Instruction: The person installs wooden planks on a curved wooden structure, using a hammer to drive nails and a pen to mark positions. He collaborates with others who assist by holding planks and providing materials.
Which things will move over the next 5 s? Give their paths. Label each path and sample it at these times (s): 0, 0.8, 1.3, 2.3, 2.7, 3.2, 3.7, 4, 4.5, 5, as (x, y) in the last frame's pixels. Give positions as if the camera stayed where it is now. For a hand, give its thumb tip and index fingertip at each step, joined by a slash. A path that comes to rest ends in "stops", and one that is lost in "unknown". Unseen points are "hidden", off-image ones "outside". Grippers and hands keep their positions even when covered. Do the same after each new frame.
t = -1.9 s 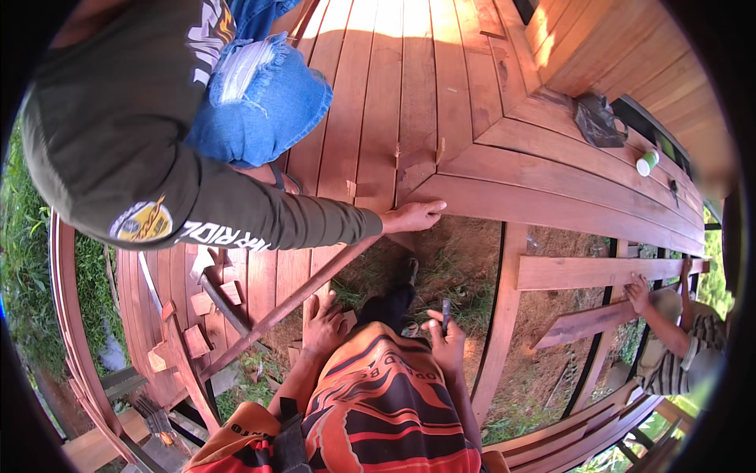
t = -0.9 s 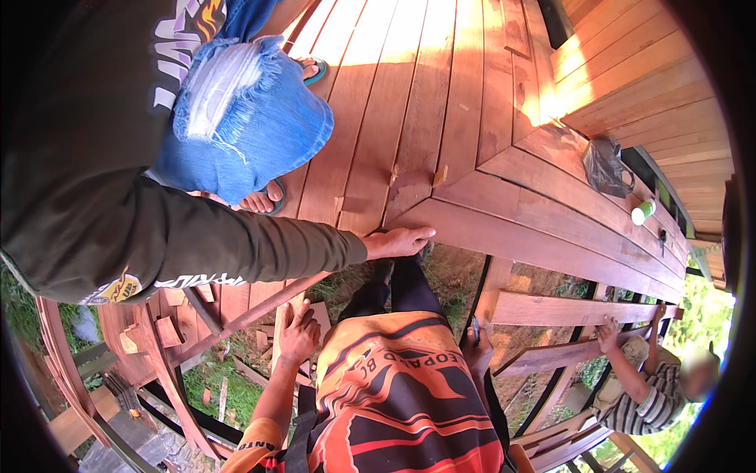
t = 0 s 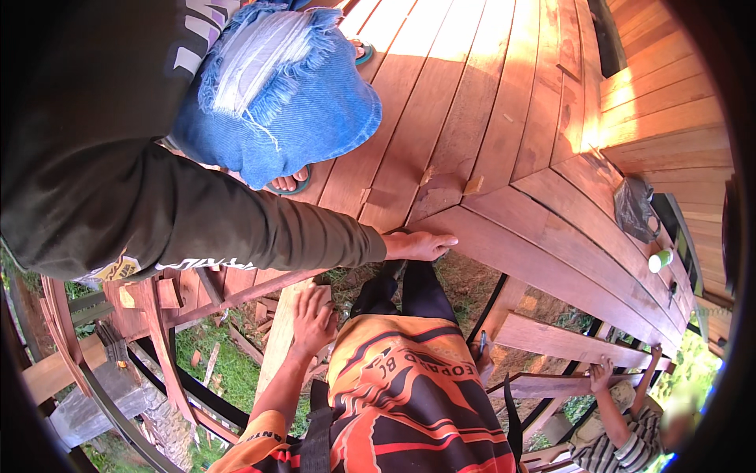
dark pen: (482, 344) (483, 340) (480, 339) (478, 340) (479, 347) (532, 283) (524, 313) (518, 320) (520, 317) (526, 320)
left hand: (334, 315)/(330, 301) (309, 317)/(297, 290) (308, 315)/(296, 289) (306, 315)/(295, 288) (327, 313)/(311, 286) (380, 258)/(384, 257) (315, 251)/(313, 272) (285, 265)/(285, 279) (291, 269)/(286, 279) (293, 272)/(287, 283)
right hand: (473, 346)/(476, 348) (471, 344)/(474, 346) (470, 345)/(472, 345) (470, 345)/(472, 343) (473, 343)/(473, 340) (521, 283)/(517, 275) (516, 319)/(525, 313) (510, 325)/(522, 314) (512, 323)/(524, 313) (518, 324)/(527, 316)

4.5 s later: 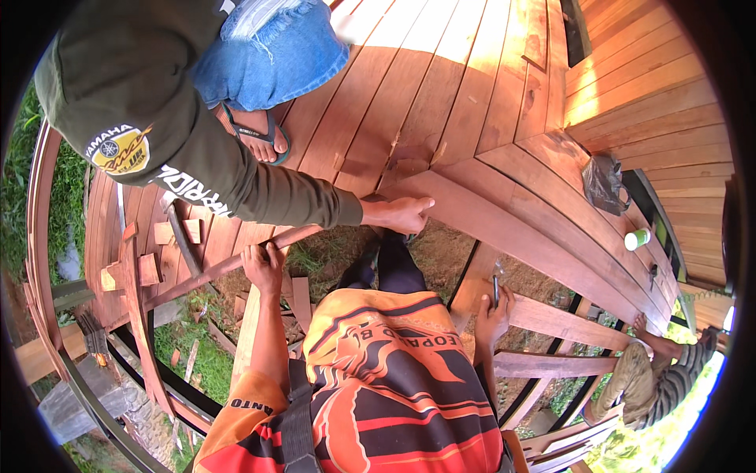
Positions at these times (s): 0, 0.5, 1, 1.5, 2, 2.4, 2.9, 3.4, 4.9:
dark pen: (495, 291) (501, 295) (494, 255) (554, 451) outside outside hidden hidden hidden
hatchet with dark handle: (181, 236) (181, 236) (181, 236) (181, 236) (181, 236) (177, 276) (259, 352) (293, 378) (410, 445)
short wooden block: (177, 232) (177, 232) (177, 232) (177, 232) (177, 232) (177, 232) (177, 232) (177, 232) (243, 300)
left hand: (269, 244)/(264, 254) (270, 247)/(265, 258) (159, 273)/(162, 278) (154, 266)/(158, 268) (205, 194)/(191, 187) (196, 276)/(185, 263) (259, 339)/(255, 315) (285, 364)/(287, 334) (250, 306)/(256, 276)
right hand: (487, 297)/(499, 287) (494, 298)/(503, 290) (491, 262)/(490, 248) (516, 468)/(527, 446) outside outside unknown

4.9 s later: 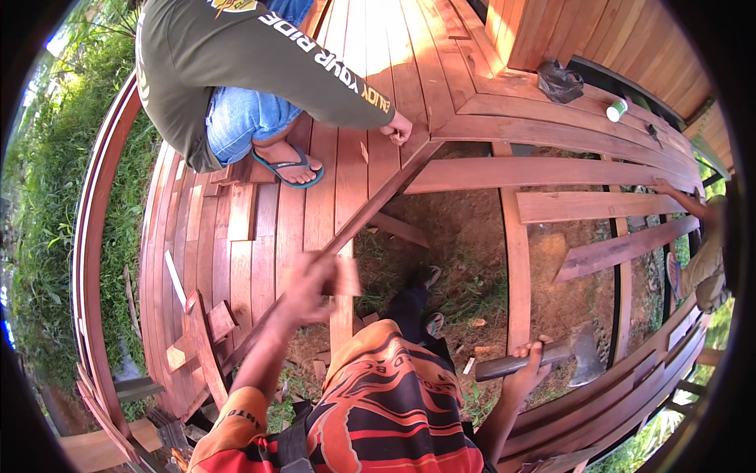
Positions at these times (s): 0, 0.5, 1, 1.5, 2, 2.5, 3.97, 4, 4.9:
hatchet with dark handle: (543, 358) (537, 328) (533, 294) (505, 307) (498, 318) (495, 312) (526, 276) (524, 272) (483, 212)
short wooden block: (328, 276) (446, 284) (319, 244) (271, 241) (260, 248) (337, 262) (452, 204) (452, 201) (446, 186)
left hand: (335, 298)/(334, 259) (465, 314)/(478, 273) (347, 245)/(334, 242) (329, 207)/(317, 200) (294, 234)/(270, 216) (341, 283)/(325, 249) (490, 220)/(466, 216) (490, 214)/(465, 213) (474, 184)/(454, 194)
right hand: (536, 343)/(542, 338) (515, 329)/(519, 324) (513, 295)/(518, 290) (484, 309)/(490, 305) (477, 321)/(481, 315) (474, 318)/(479, 312) (514, 288)/(522, 283) (510, 285)/(518, 280) (471, 235)/(471, 234)

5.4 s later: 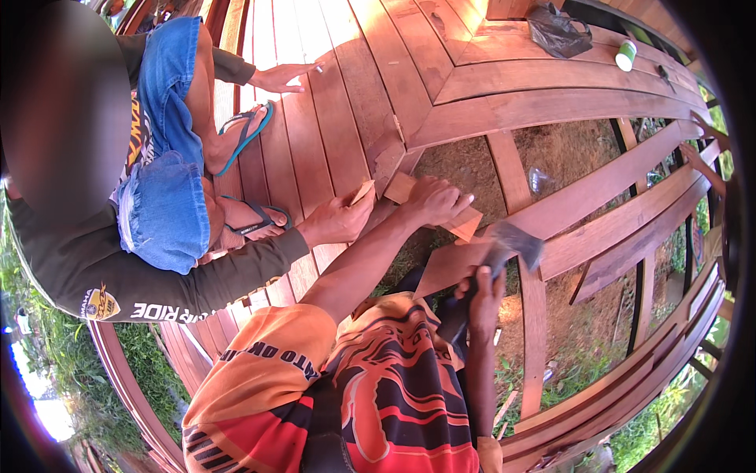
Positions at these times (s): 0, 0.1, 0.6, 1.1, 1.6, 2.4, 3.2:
hatchet with dark handle: (494, 263) (536, 280) (486, 273) (480, 262) (586, 306) (476, 272) (512, 297)
right hand: (485, 266)/(483, 263) (529, 270)/(522, 269) (476, 273)/(477, 272) (470, 265)/(471, 265) (607, 295)/(593, 291) (469, 272)/(469, 273) (503, 288)/(500, 288)

